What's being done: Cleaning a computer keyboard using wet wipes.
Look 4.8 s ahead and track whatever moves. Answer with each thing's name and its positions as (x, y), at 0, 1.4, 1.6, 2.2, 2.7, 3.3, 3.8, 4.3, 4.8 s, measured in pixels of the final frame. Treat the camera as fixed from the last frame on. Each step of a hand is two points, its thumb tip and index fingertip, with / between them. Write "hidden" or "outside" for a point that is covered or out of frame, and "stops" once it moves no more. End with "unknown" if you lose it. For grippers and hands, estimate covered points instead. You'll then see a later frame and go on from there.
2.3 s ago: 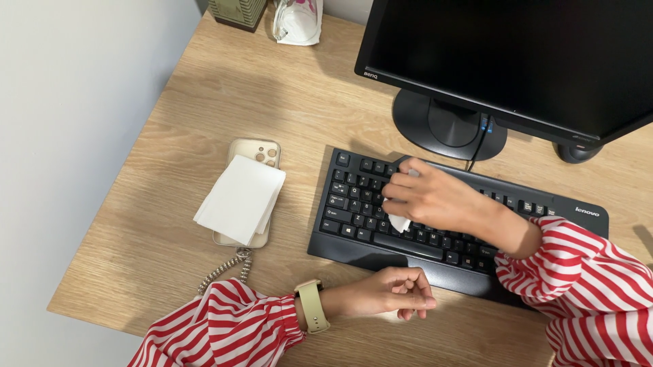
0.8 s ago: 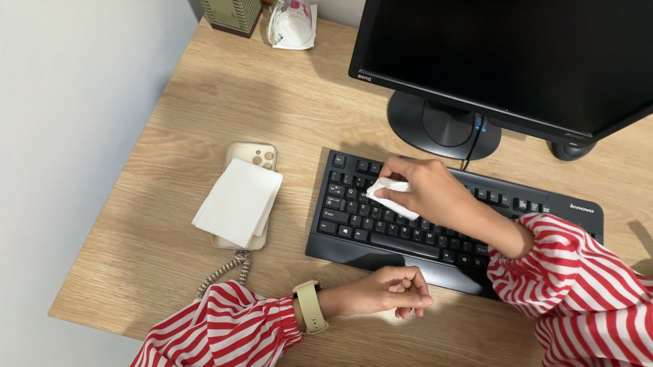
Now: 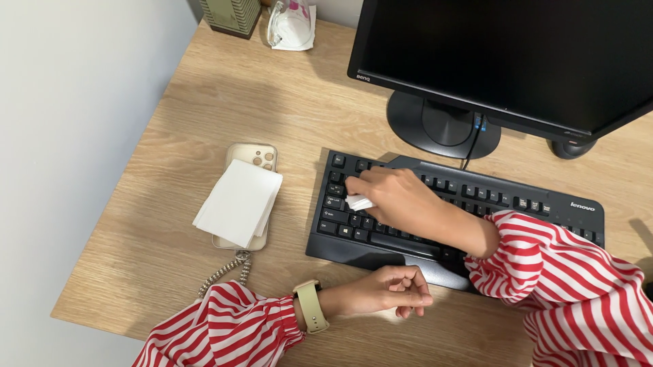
white folded wet wipe: (360, 202) (440, 214) (454, 217) (491, 227) (519, 232) (513, 253) (460, 271) (460, 267) (442, 283)
left hand: (426, 301)/(424, 302) (425, 298)/(423, 301) (426, 297)/(422, 300) (428, 296)/(424, 299) (428, 294)/(424, 299) (429, 294)/(424, 298) (426, 291)/(421, 296) (420, 297)/(414, 295) (412, 295)/(405, 271)
right hand: (372, 198)/(361, 191) (446, 222)/(436, 196) (459, 225)/(450, 200) (497, 237)/(489, 212) (516, 240)/(516, 217) (508, 237)/(501, 221) (472, 263)/(471, 253) (473, 261)/(481, 264) (452, 278)/(462, 280)

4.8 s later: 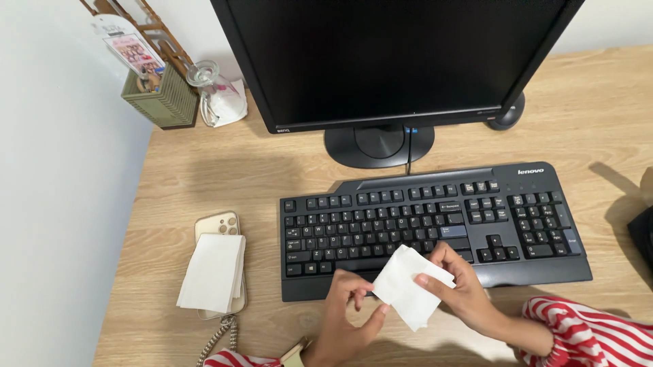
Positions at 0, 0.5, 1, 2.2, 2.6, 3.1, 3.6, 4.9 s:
white folded wet wipe: (411, 286) (407, 286) (404, 281) (393, 298) (390, 283) (393, 283) (402, 284) (405, 309)
left hand: (385, 308)/(368, 288) (375, 300)/(368, 282) (368, 282)/(369, 281) (370, 285)/(354, 289) (365, 281)/(347, 291) (365, 284)/(348, 290) (376, 297)/(361, 294) (376, 298)/(365, 288)
right hand: (421, 278)/(433, 275) (416, 285)/(427, 274) (415, 282)/(417, 262) (462, 327)/(430, 273) (431, 324)/(425, 265) (431, 297)/(424, 269) (421, 295)/(431, 287) (418, 308)/(397, 276)

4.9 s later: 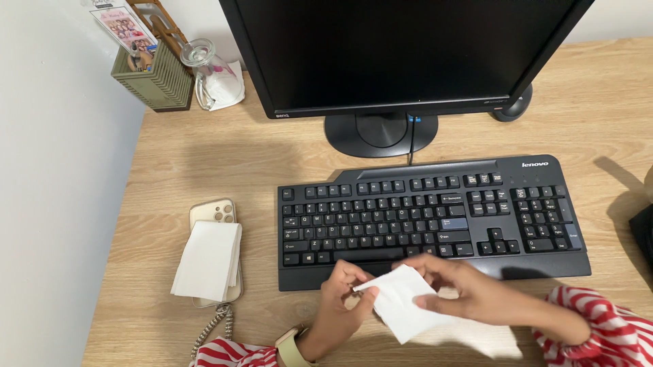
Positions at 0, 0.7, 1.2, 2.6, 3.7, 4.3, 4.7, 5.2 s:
white folded wet wipe: (404, 302) (401, 301) (403, 306) (404, 297) (396, 297) (401, 298) (404, 301) (444, 259)
left hand: (375, 291)/(364, 281) (376, 303)/(378, 280) (379, 305)/(385, 284) (381, 310)/(394, 279) (379, 307)/(394, 280) (377, 314)/(374, 259) (396, 316)/(385, 268) (398, 318)/(388, 262)
right hand: (417, 301)/(397, 268) (426, 285)/(419, 291) (412, 306)/(395, 282) (414, 294)/(405, 260) (413, 288)/(416, 284) (418, 287)/(423, 284) (417, 302)/(420, 269) (447, 269)/(441, 257)

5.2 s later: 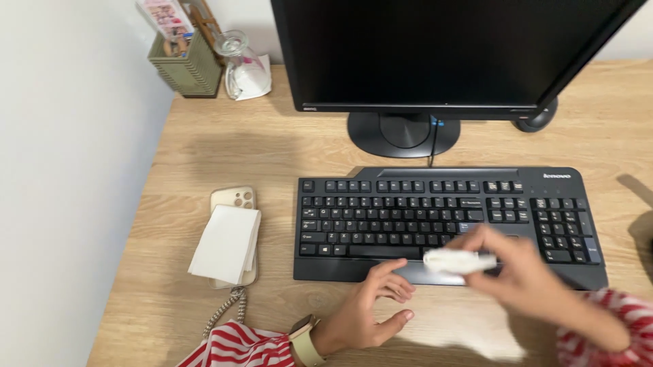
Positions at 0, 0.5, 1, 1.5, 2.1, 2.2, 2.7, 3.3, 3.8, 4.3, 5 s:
white folded wet wipe: (459, 262) (399, 178) (394, 173) (395, 174) (393, 181) (393, 180) (388, 181) (391, 178) (390, 185) stops
left hand: (410, 317)/(403, 261) (408, 324)/(415, 300) (408, 323)/(413, 302) stops
right hand: (461, 273)/(456, 260) (415, 174)/(396, 170) (403, 177)/(389, 164) (401, 170)/(387, 175) (400, 174)/(383, 181) (402, 171)/(383, 177) (400, 173)/(378, 176) (405, 166)/(380, 171) (393, 174)/(382, 173) (391, 179)/(383, 180) (393, 172)/(382, 174)

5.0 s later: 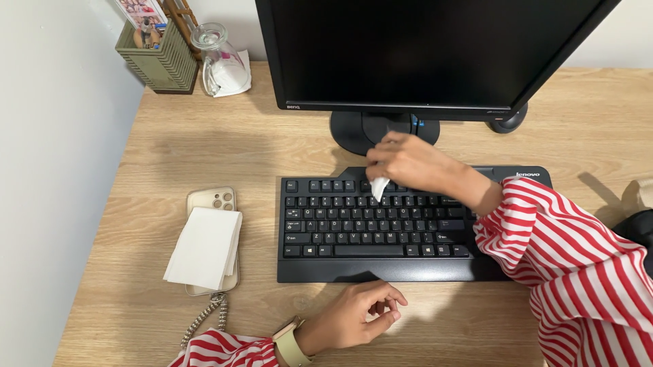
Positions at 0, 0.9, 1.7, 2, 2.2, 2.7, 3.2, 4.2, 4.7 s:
white folded wet wipe: (379, 187) (363, 192) (365, 169) (378, 168) (387, 169) (411, 169) (443, 167) (539, 171) (588, 176)
right hand: (384, 173)/(374, 175) (367, 179)/(359, 183) (367, 176)/(365, 161) (380, 174)/(376, 158) (389, 177)/(386, 160) (414, 177)/(411, 158) (445, 177)/(441, 161) (535, 176)/(539, 165) (581, 181)/(589, 178)

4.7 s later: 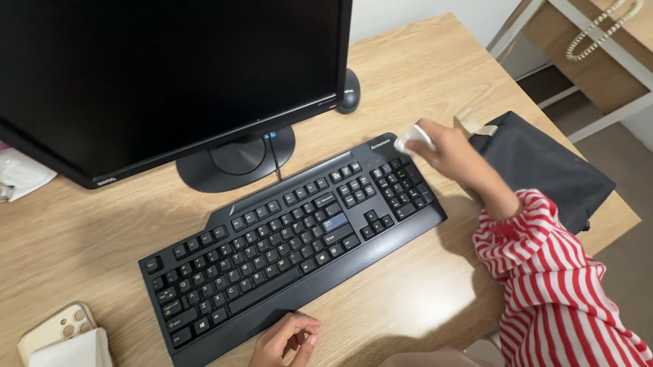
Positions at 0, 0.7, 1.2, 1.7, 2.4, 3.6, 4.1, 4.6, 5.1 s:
white folded wet wipe: (411, 140) (406, 178) (406, 178) (406, 180) (372, 226) (121, 309) (147, 304) (149, 269) (146, 278)
left hand: (311, 336)/(316, 322) (310, 339)/(314, 322) (315, 333)/(317, 322) (316, 332)/(320, 327) (321, 334)/(322, 324) (120, 331)/(118, 319) (143, 330)/(150, 324) (103, 329)/(103, 314) (107, 319)/(92, 299)
right hand: (407, 146)/(413, 140) (420, 176)/(397, 172) (421, 179)/(397, 170) (423, 181)/(398, 170) (368, 227)/(359, 204) (301, 293)/(285, 275) (169, 306)/(146, 233) (158, 294)/(166, 264) (167, 275)/(131, 280)

